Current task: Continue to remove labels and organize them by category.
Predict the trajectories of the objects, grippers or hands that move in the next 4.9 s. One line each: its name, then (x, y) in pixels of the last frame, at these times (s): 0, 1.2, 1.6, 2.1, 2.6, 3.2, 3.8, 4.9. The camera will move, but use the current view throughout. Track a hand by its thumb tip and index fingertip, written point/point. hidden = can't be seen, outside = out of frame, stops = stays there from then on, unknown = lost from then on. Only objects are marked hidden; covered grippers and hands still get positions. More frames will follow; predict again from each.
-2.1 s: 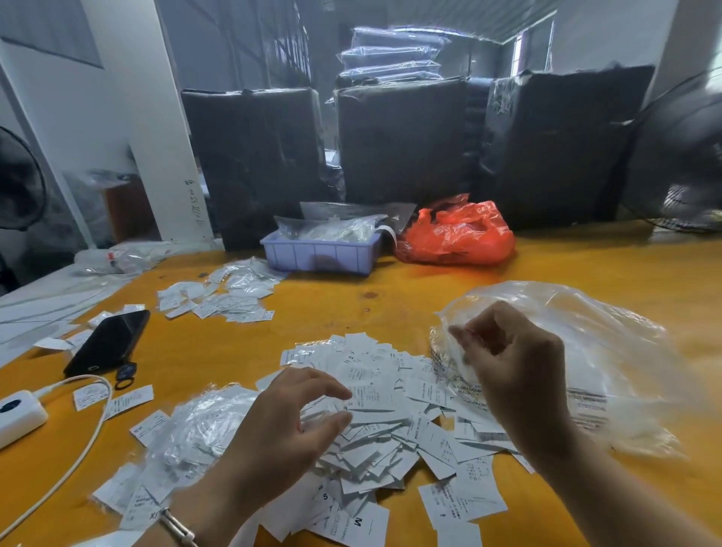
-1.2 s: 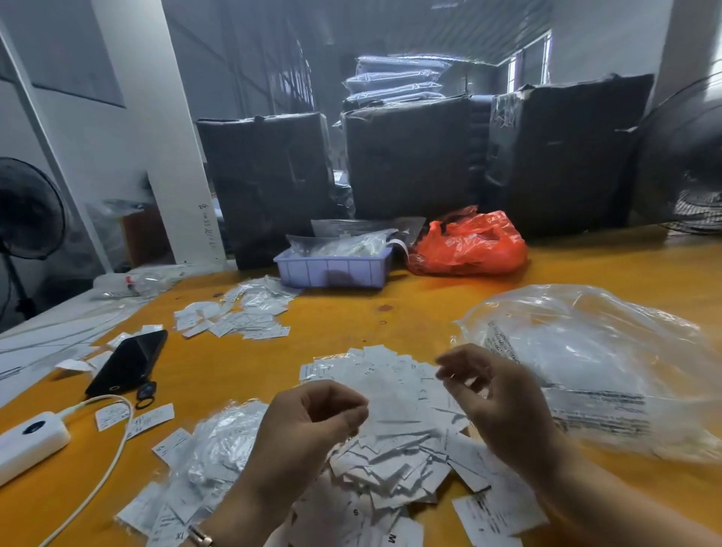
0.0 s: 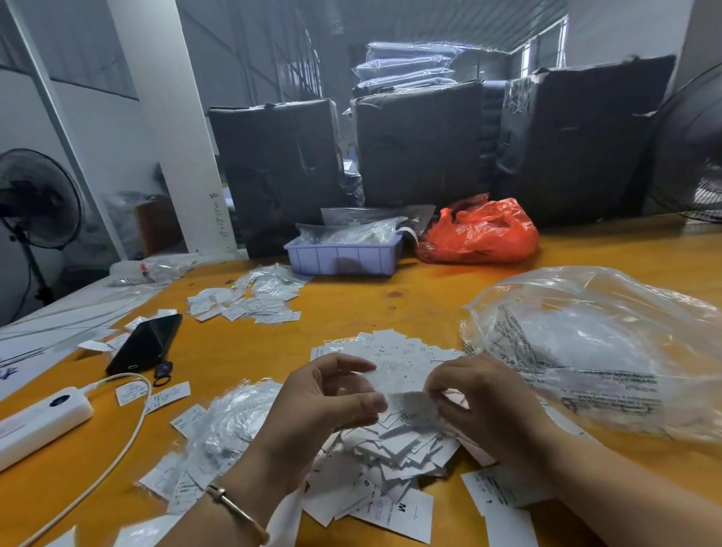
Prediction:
white printed size label: (408, 406) (422, 390) (435, 362) (423, 360) (417, 376) (431, 383) (416, 398) (337, 387)
small clear plastic sleeve: (378, 392) (393, 392) (398, 401) (403, 404) (403, 407) (405, 402) (405, 416) hidden
left hand: (390, 406)/(378, 372) (388, 393)/(385, 400) (393, 406)/(389, 404) (407, 418)/(398, 390) (410, 420)/(393, 389) (399, 397)/(393, 380) (408, 412)/(407, 409) (343, 355)/(345, 365)
right hand: (432, 397)/(428, 398) (436, 392)/(425, 381) (445, 358)/(433, 343) (427, 374)/(423, 322) (422, 383)/(410, 339) (443, 387)/(419, 350) (431, 402)/(408, 366) (431, 386)/(420, 344)

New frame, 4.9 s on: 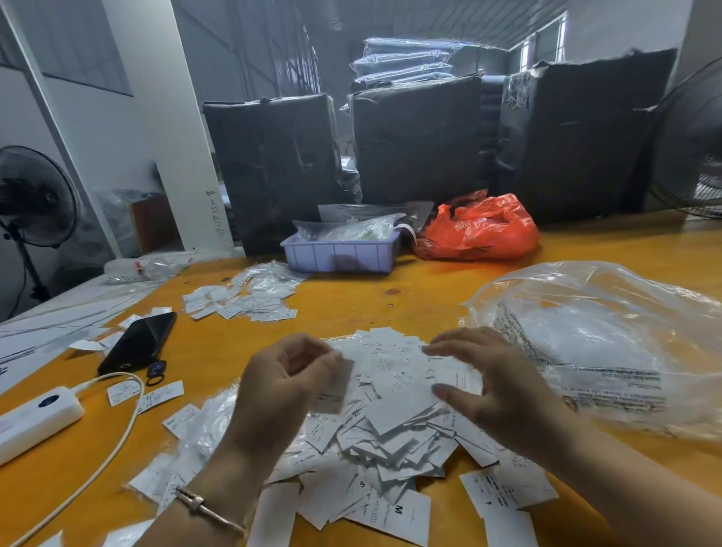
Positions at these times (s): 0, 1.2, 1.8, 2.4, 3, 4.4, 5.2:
white printed size label: (332, 386) (371, 373) (368, 389) (369, 390) (370, 392) (437, 356) (424, 386)
small clear plastic sleeve: hidden hidden hidden hidden (508, 317) (382, 385) (394, 388)
left hand: (338, 353)/(340, 363) (381, 379)/(392, 366) (370, 391)/(390, 374) (373, 393)/(382, 370) (375, 394)/(385, 374) (376, 383)/(376, 378) (396, 407)/(395, 371)
right hand: (429, 385)/(417, 342) (412, 379)/(407, 395) (558, 348)/(550, 354) (553, 334)/(546, 345) (509, 317)/(516, 305) (446, 344)/(447, 343) (412, 376)/(408, 385)

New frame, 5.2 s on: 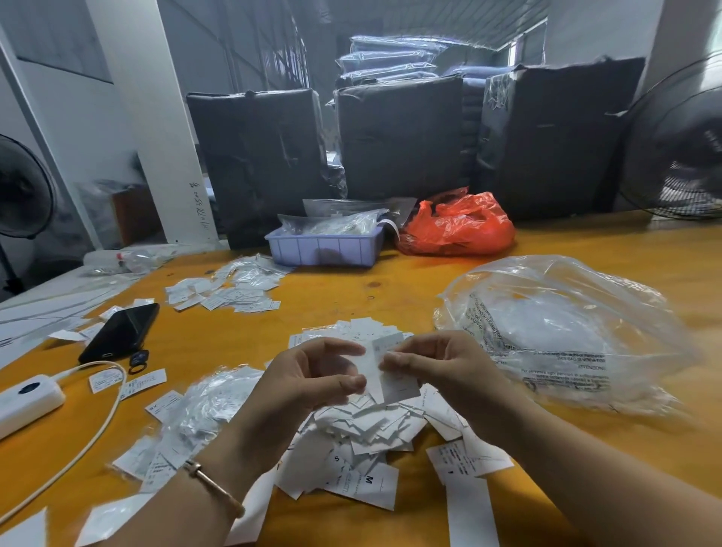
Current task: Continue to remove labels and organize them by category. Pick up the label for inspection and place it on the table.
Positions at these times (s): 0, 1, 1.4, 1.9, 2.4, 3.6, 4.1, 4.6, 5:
white printed size label: (395, 368) (419, 329) (417, 340) (410, 352) (415, 355) (415, 338) (400, 362) (396, 350) (396, 368)
small clear plastic sleeve: (367, 370) (364, 375) (370, 378) (369, 378) (369, 377) (369, 377) (368, 380) (365, 363) (372, 387)
left hand: (367, 386)/(368, 354) (356, 364)/(361, 373) (357, 368)/(363, 377) (359, 369)/(362, 376) (361, 369)/(364, 376) (360, 368)/(363, 374) (361, 368)/(364, 376) (361, 365)/(359, 364) (382, 392)/(374, 389)
right hand: (384, 359)/(381, 368) (422, 330)/(414, 317) (409, 340)/(399, 330) (405, 351)/(394, 348) (411, 354)/(414, 339) (416, 339)/(408, 350) (398, 364)/(397, 377) (403, 351)/(384, 336) (381, 372)/(387, 382)

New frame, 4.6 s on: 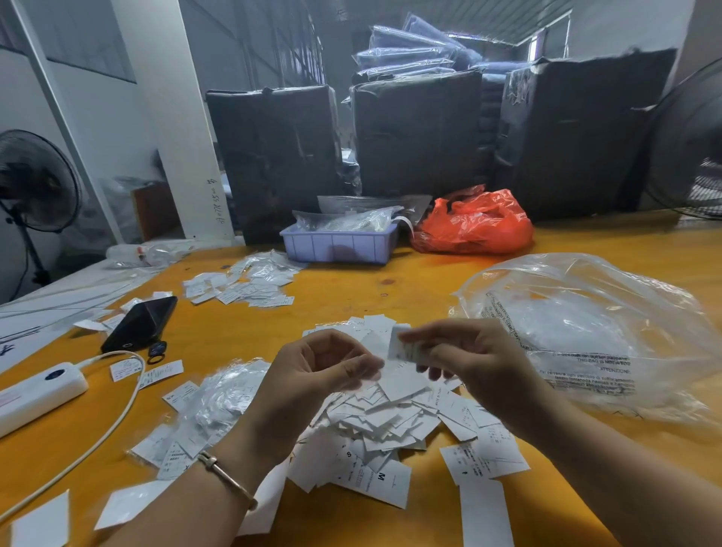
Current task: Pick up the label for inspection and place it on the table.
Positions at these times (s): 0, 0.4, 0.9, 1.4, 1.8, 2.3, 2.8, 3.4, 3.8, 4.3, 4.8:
white printed size label: (411, 346) (411, 364) (434, 326) (419, 350) (419, 358) (427, 346) (424, 357) (413, 377) (374, 385) (377, 396) (265, 354)
small clear plastic sleeve: (379, 359) (386, 383) (391, 377) (395, 383) (395, 386) (395, 385) (394, 386) (393, 395) (374, 387) (377, 396) (265, 356)
left hand: (375, 360)/(372, 359) (395, 388)/(388, 385) (379, 376)/(385, 368) (383, 382)/(388, 372) (385, 383)/(390, 376) (385, 383)/(390, 375) (384, 381)/(390, 378) (391, 387)/(396, 386) (383, 372)/(390, 370) (379, 368)/(387, 370) (258, 342)/(258, 359)
right hand: (417, 348)/(398, 332) (395, 369)/(401, 378) (427, 333)/(426, 294) (411, 349)/(412, 327) (413, 354)/(410, 339) (421, 344)/(419, 330) (423, 356)/(413, 344) (417, 379)/(397, 352) (400, 361)/(390, 350) (396, 367)/(386, 347) (502, 322)/(486, 314)

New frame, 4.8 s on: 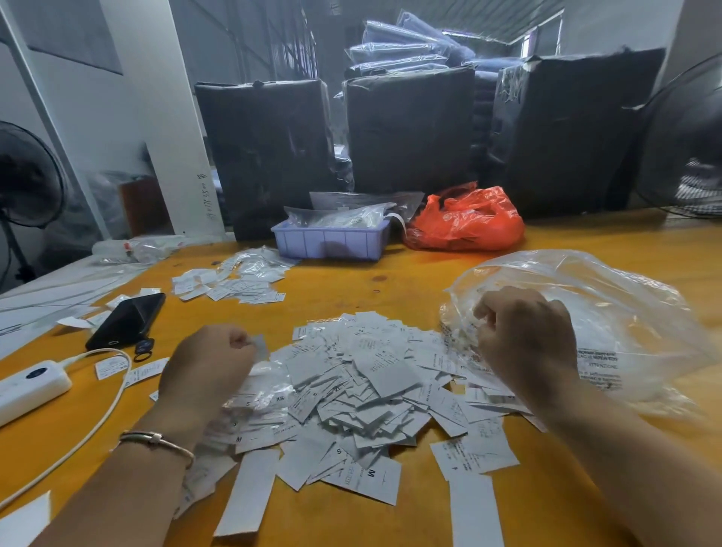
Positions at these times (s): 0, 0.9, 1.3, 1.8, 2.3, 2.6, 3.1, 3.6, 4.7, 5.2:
white printed size label: (393, 379) (393, 379) (393, 379) (393, 379) (393, 379) (393, 379) (393, 379) (387, 379) (397, 319) (391, 350)
small clear plastic sleeve: hidden hidden hidden hidden (497, 287) (448, 302) (375, 367) (355, 361) (374, 372) (377, 380)
left hand: (248, 339)/(247, 356) (255, 362)/(253, 339) (296, 344)/(308, 334) (335, 365)/(344, 362) (337, 368)/(347, 366) (352, 366)/(355, 355) (366, 369)/(364, 373) (351, 356)/(342, 370) (376, 385)/(365, 377) (378, 393)/(372, 378)
right hand: (493, 318)/(478, 311) (538, 330)/(529, 328) (533, 323)/(528, 303) (524, 315)/(523, 320) (523, 301)/(507, 279) (446, 305)/(446, 297) (398, 358)/(390, 338) (385, 378)/(379, 374) (408, 328)/(403, 326) (401, 355)/(398, 360)

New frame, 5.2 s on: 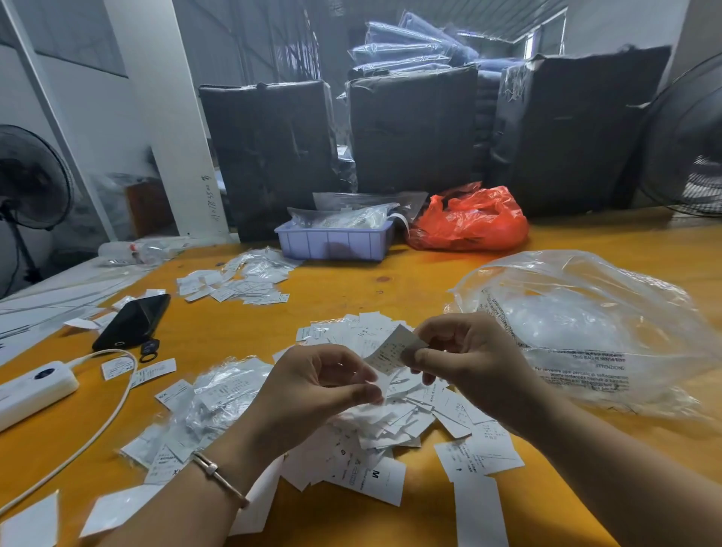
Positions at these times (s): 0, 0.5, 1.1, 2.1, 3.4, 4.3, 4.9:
white printed size label: (395, 351) (393, 373) (369, 365) (272, 355) hidden hidden hidden
small clear plastic sleeve: (381, 381) (384, 393) (369, 368) (272, 358) hidden hidden hidden
small clear plastic sleeve: hidden hidden hidden hidden (464, 289) (384, 375) (340, 342)
left hand: (382, 394)/(376, 379) (389, 403)/(384, 398) (377, 374)/(376, 369) (271, 324)/(278, 340) (331, 345)/(330, 337) (376, 387)/(376, 388) (345, 341)/(338, 353)
right hand: (405, 356)/(402, 361) (404, 370)/(403, 378) (393, 344)/(388, 298) (524, 326)/(529, 318) (482, 273)/(478, 279) (404, 354)/(400, 357) (394, 374)/(373, 340)

